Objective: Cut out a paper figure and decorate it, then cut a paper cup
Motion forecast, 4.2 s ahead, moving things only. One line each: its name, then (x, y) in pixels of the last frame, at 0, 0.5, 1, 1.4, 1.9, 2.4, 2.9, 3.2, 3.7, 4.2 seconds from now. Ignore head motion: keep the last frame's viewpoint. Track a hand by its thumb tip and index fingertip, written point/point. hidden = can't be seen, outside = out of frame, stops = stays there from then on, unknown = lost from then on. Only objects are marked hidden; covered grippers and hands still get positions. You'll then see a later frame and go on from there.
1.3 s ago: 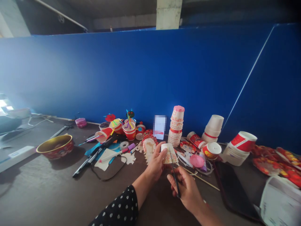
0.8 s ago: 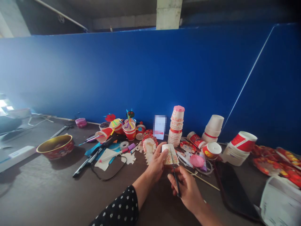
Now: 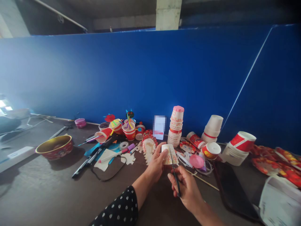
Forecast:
white paper cup with red print: (170, 154) (170, 154) (169, 154) (168, 154) (162, 150) (164, 151) stops
left hand: (168, 148)/(166, 143) (168, 149)/(165, 143) (166, 148)/(165, 142) (165, 148)/(168, 149) (158, 143)/(162, 143) (161, 145)/(162, 143) (163, 147)/(162, 142) stops

